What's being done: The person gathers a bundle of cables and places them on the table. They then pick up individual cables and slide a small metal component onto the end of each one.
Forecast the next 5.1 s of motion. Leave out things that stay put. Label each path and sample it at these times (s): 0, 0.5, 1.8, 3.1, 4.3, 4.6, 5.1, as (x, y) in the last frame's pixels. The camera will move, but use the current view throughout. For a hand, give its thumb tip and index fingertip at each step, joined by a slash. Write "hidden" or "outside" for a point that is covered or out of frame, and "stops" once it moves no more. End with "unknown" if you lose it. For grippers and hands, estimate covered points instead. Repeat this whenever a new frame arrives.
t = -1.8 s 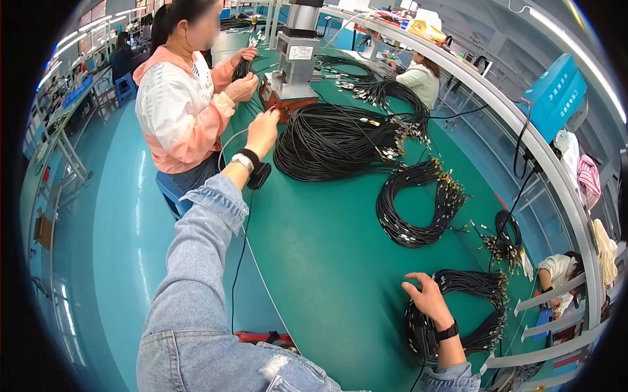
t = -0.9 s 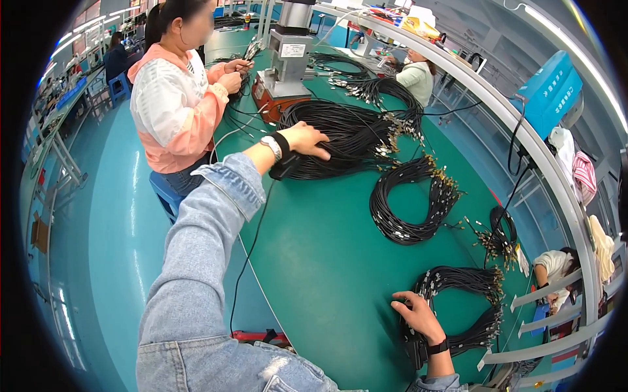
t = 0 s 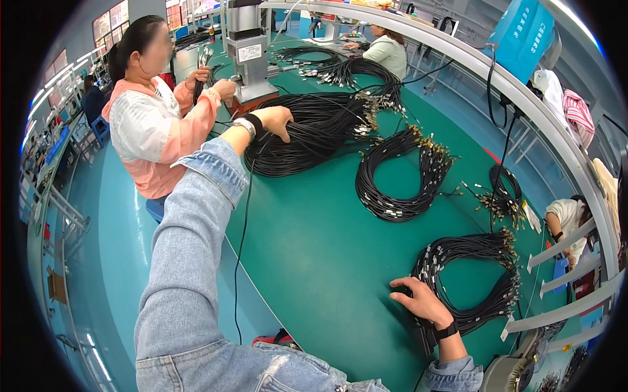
bundle of black cables: (289, 127) (307, 131) (333, 201) (347, 343) (314, 296) (315, 293) (282, 260)
left hand: (285, 140)/(288, 124) (333, 147)/(322, 143) (305, 155)/(329, 174) (332, 248)/(351, 229) (339, 211)/(353, 192) (333, 206)/(332, 200) (320, 194)/(323, 170)
right hand: (393, 297)/(395, 285) (354, 217)/(346, 221) (386, 187)/(387, 193) (462, 328)/(454, 309) (414, 336)/(410, 334) (404, 327)/(395, 323) (361, 346)/(348, 337)

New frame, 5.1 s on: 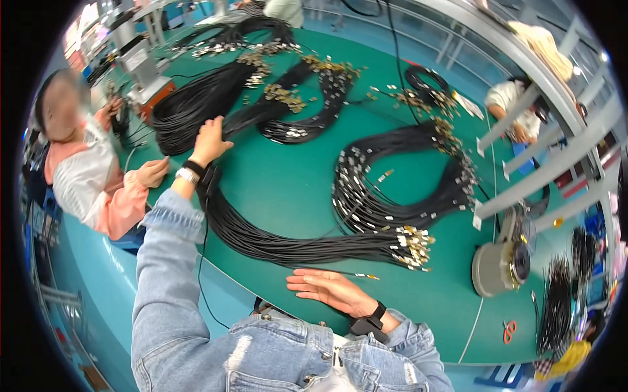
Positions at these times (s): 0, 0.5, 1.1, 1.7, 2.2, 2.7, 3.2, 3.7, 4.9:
bundle of black cables: (226, 225) (224, 214) (238, 216) stops
black cable with metal tip: hidden hidden (356, 274) (369, 286) (371, 290) (369, 291) (369, 292) (372, 291) (367, 292)
left hand: (229, 149)/(224, 126) (330, 255)/(332, 239) (332, 277)/(334, 272) (355, 288)/(356, 284) (366, 290)/(365, 292) (362, 291)/(361, 291) (360, 292)/(360, 293) (367, 292)/(367, 295) (360, 293)/(360, 299)
right hand: (310, 275)/(297, 271) (367, 291)/(357, 288) (393, 275)/(386, 272) (393, 286)/(389, 281) (387, 290)/(379, 286) (389, 290)/(383, 285) (387, 292)/(383, 287) (389, 292)/(387, 286) (386, 292)/(381, 287)

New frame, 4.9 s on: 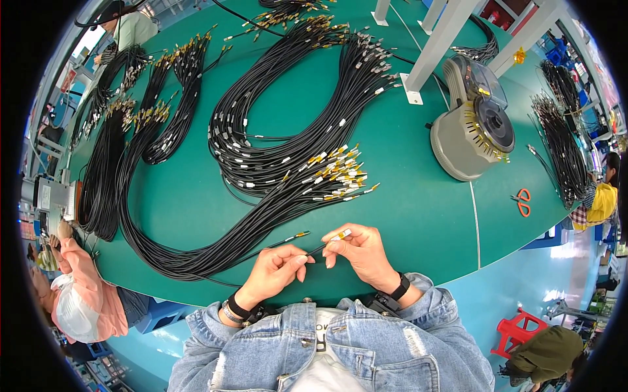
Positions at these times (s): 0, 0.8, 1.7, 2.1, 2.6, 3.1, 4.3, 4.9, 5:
black cable with metal tip: (316, 250) (314, 253) (326, 265) (362, 271) stops
black cable with metal tip: (275, 245) (275, 245) (275, 245) (288, 253) (286, 260) (291, 258) (303, 261) (297, 260) (297, 260)
left hand: (304, 258)/(312, 262) (300, 263)/(305, 264) (301, 257)/(299, 252) (297, 254)/(294, 250) (299, 265)/(298, 258) (303, 265)/(302, 257) (312, 268)/(308, 262) (292, 243)/(289, 229) (285, 232)/(283, 220)
right hand: (328, 244)/(322, 240) (330, 245)/(325, 242) (357, 255)/(352, 253) (320, 248)/(319, 239) (315, 261)/(310, 252) (317, 261)/(314, 255) (320, 260)/(323, 265) (335, 254)/(339, 254) (351, 221)/(353, 217)

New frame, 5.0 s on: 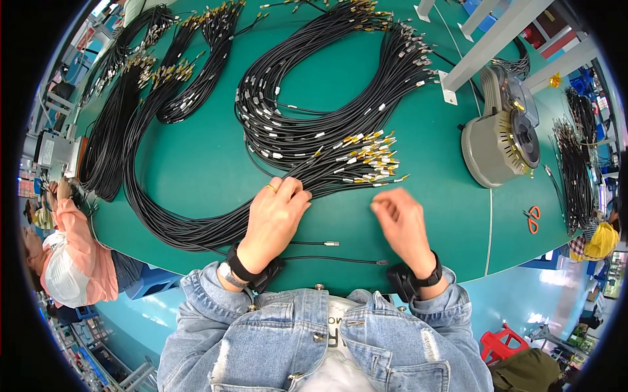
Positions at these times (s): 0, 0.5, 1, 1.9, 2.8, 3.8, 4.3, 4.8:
black cable with metal tip: (361, 186) (371, 220) (399, 237) (401, 242) (402, 241) (398, 246) stops
left hand: (307, 211)/(307, 198) (338, 224)/(343, 209) (391, 245)/(398, 235) (393, 248)/(392, 241) (397, 247)/(396, 241) (394, 251)/(394, 243) (393, 250)/(395, 242) (389, 253)/(391, 244)
right hand: (376, 208)/(378, 205) (404, 231)/(403, 230) (418, 235)/(408, 242) (410, 238)/(404, 247) (413, 235)/(404, 251) (403, 244)/(401, 254) stops

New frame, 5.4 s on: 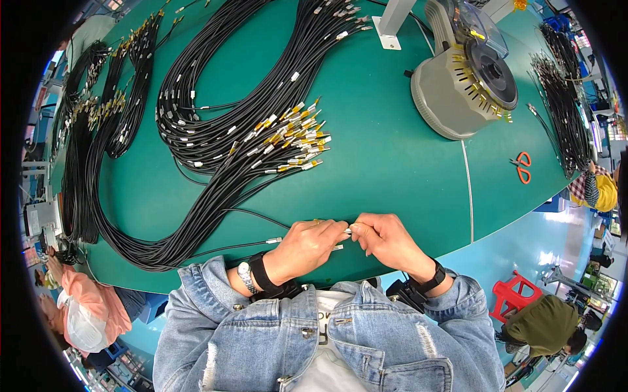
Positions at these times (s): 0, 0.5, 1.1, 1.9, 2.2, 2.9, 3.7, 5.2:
black cable with metal tip: (346, 231) (335, 256) (332, 279) (326, 289) (326, 276) (335, 282) (309, 242) (309, 239)
left hand: (344, 237)/(342, 231) (329, 263)/(326, 258) (318, 284)/(320, 279) (315, 294)/(319, 287) (316, 283)/(319, 276) (326, 290)/(327, 281) (267, 253)/(268, 241) (324, 220)/(322, 211)
right hand: (353, 226)/(356, 239) (338, 262)/(339, 252) (329, 288)/(338, 281) (323, 303)/(333, 296) (331, 288)/(332, 279) (338, 289)/(339, 284) (348, 197)/(344, 188) (334, 209)/(333, 224)

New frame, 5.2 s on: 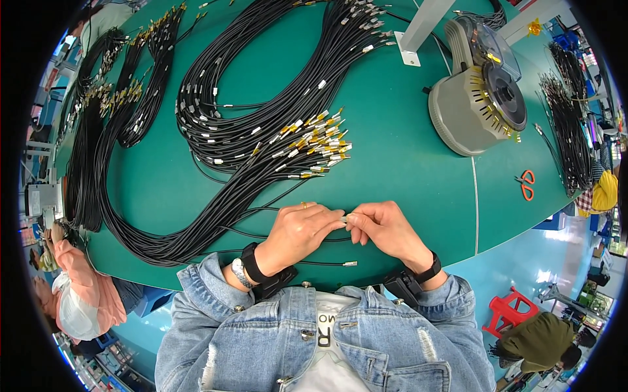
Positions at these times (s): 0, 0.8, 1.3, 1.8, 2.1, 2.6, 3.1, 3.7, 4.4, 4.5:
black cable with metal tip: (342, 220) (339, 223) (318, 199) (298, 231) (299, 220) (299, 220) hidden hidden hidden hidden
black cable with metal tip: hidden hidden hidden (290, 200) (290, 200) (304, 189) (336, 225) (347, 234) hidden hidden
left hand: (339, 225)/(338, 216) (340, 224)/(337, 218) (315, 204)/(312, 197) (255, 192)/(250, 183) (254, 196)/(249, 187) (292, 215)/(288, 203) (324, 238)/(317, 229) (330, 234)/(330, 226) (299, 222)/(302, 213) (310, 234)/(314, 225)
right hand: (350, 215)/(348, 230) (352, 216)/(350, 230) (342, 196)/(343, 194) (336, 227)/(338, 223) (319, 192)/(321, 186) (326, 174)/(329, 166) (367, 223)/(365, 214) (365, 231)/(364, 224) (328, 219)/(328, 216) (332, 227)/(330, 229)

